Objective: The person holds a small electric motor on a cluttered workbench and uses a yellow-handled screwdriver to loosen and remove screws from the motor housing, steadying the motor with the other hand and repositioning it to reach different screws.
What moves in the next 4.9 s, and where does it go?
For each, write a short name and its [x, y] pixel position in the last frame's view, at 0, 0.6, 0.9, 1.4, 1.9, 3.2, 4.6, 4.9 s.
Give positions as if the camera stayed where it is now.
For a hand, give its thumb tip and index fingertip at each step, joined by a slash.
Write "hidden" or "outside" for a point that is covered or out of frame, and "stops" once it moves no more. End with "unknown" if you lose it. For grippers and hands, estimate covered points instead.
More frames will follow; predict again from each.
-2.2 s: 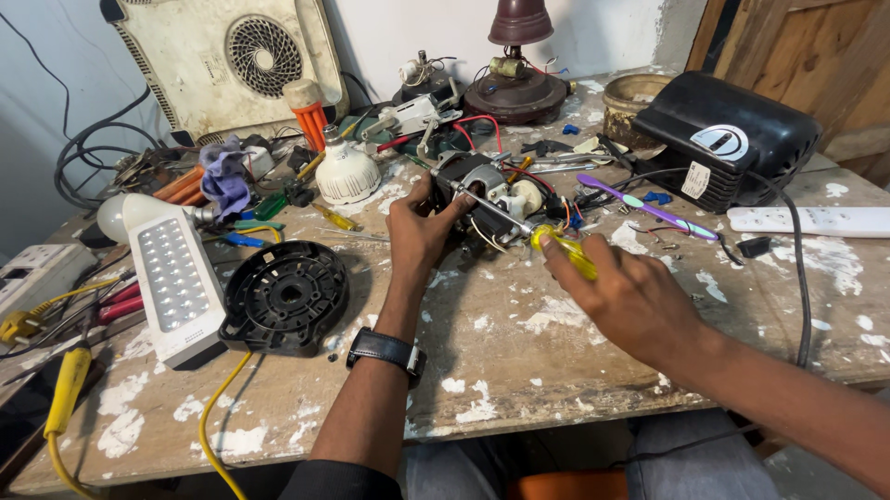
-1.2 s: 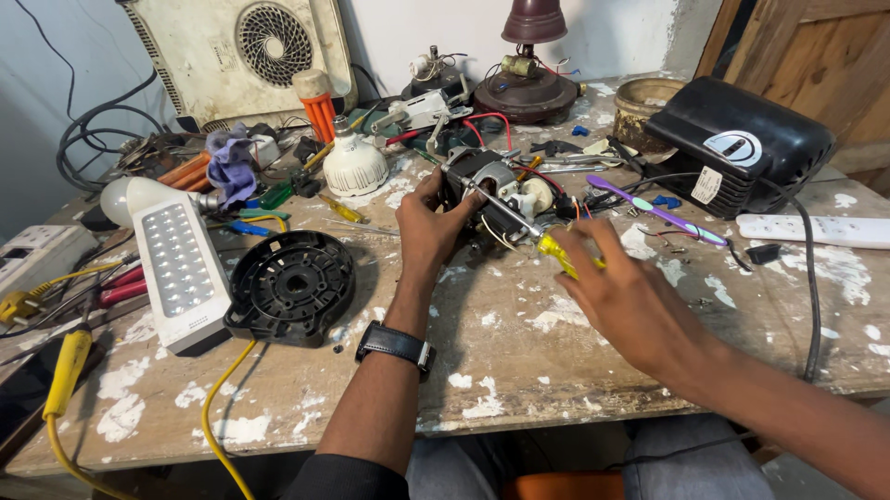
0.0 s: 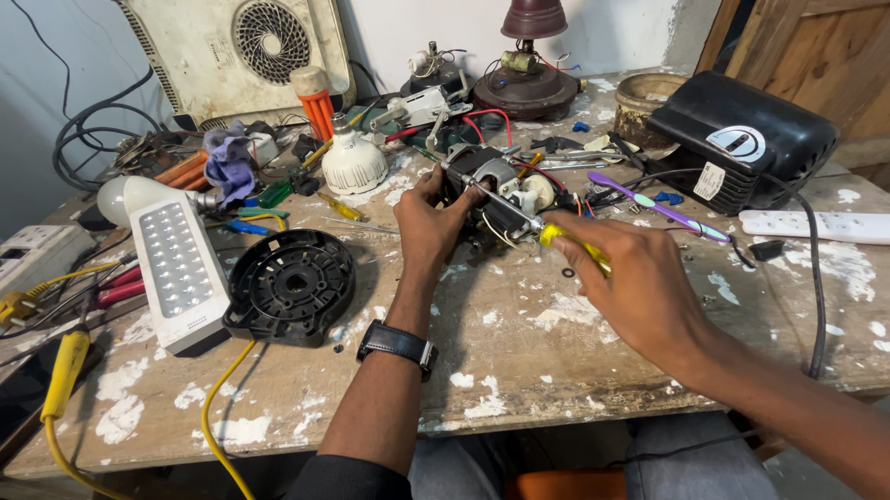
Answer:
right hand: [561, 252]/[551, 220] [601, 266]/[557, 230] [568, 247]/[558, 243] [556, 271]/[567, 247] [601, 266]/[561, 233] [565, 277]/[550, 238] [546, 243]/[550, 218] [553, 252]/[551, 221]

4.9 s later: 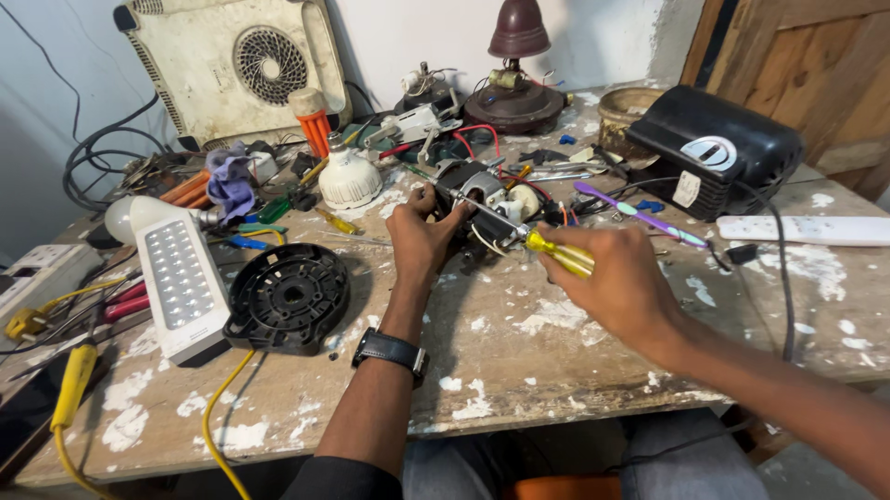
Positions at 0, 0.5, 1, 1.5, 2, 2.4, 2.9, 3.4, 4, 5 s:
yellow-handled screwdriver: [535, 240] [519, 254] [526, 241] [536, 244] [567, 204] [561, 185] [545, 196] [558, 212] [539, 207] [536, 225]
small electric motor: [480, 203] [476, 205] [480, 203] [475, 205] [474, 210] [475, 219] [473, 229] [472, 232] [478, 237] [487, 246]
left hand: [466, 206]/[432, 194] [466, 205]/[421, 190] [465, 204]/[422, 188] [465, 208]/[426, 190] [462, 205]/[416, 189] [456, 216]/[421, 197] [462, 219]/[415, 200] [379, 201]/[386, 202] [471, 257]/[423, 189] [437, 253]/[410, 206]
right hand: [543, 260]/[540, 230] [561, 285]/[532, 244] [531, 262]/[528, 230] [542, 259]/[548, 235] [580, 231]/[587, 188] [567, 211]/[576, 186] [551, 220]/[560, 179] [549, 237]/[559, 241] [508, 259]/[542, 200] [537, 292]/[530, 212]

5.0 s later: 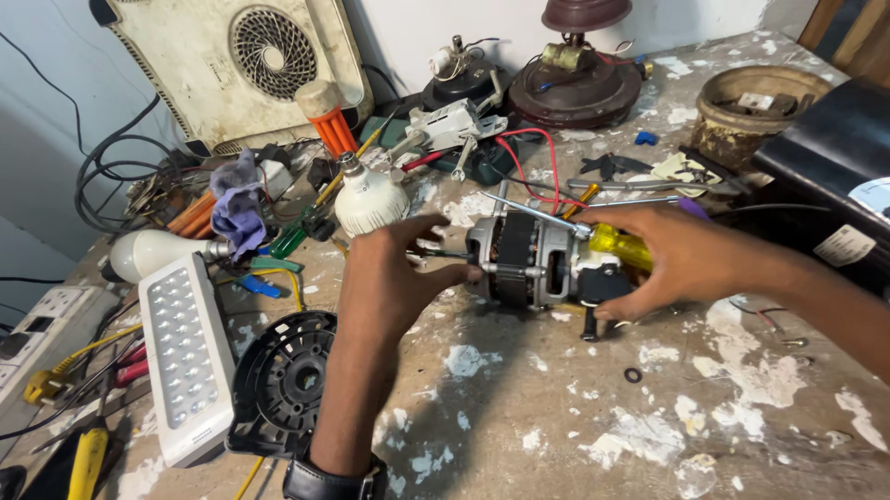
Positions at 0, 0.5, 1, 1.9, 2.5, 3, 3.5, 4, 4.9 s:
yellow-handled screwdriver: [597, 236] [610, 237] [602, 234] [656, 203] [635, 210] [662, 84] [792, 296] [736, 335] [724, 332]
small electric motor: [535, 262] [542, 266] [537, 265] [537, 262] [533, 256] [529, 245] [532, 240] [537, 236] [538, 233]
left hand: [477, 282]/[444, 221] [510, 317]/[476, 222] [502, 314]/[478, 221] [586, 324]/[590, 271] [581, 307]/[583, 264] [569, 280]/[577, 237] [562, 271]/[585, 227] [561, 263]/[591, 215] [566, 262]/[592, 218]
right hand: [596, 323]/[587, 215] [624, 321]/[581, 220] [601, 324]/[582, 213] [640, 268]/[640, 240] [623, 254]/[618, 212] [698, 112]/[708, 112] [854, 386]/[838, 327] [808, 440]/[804, 452] [795, 453]/[803, 463]

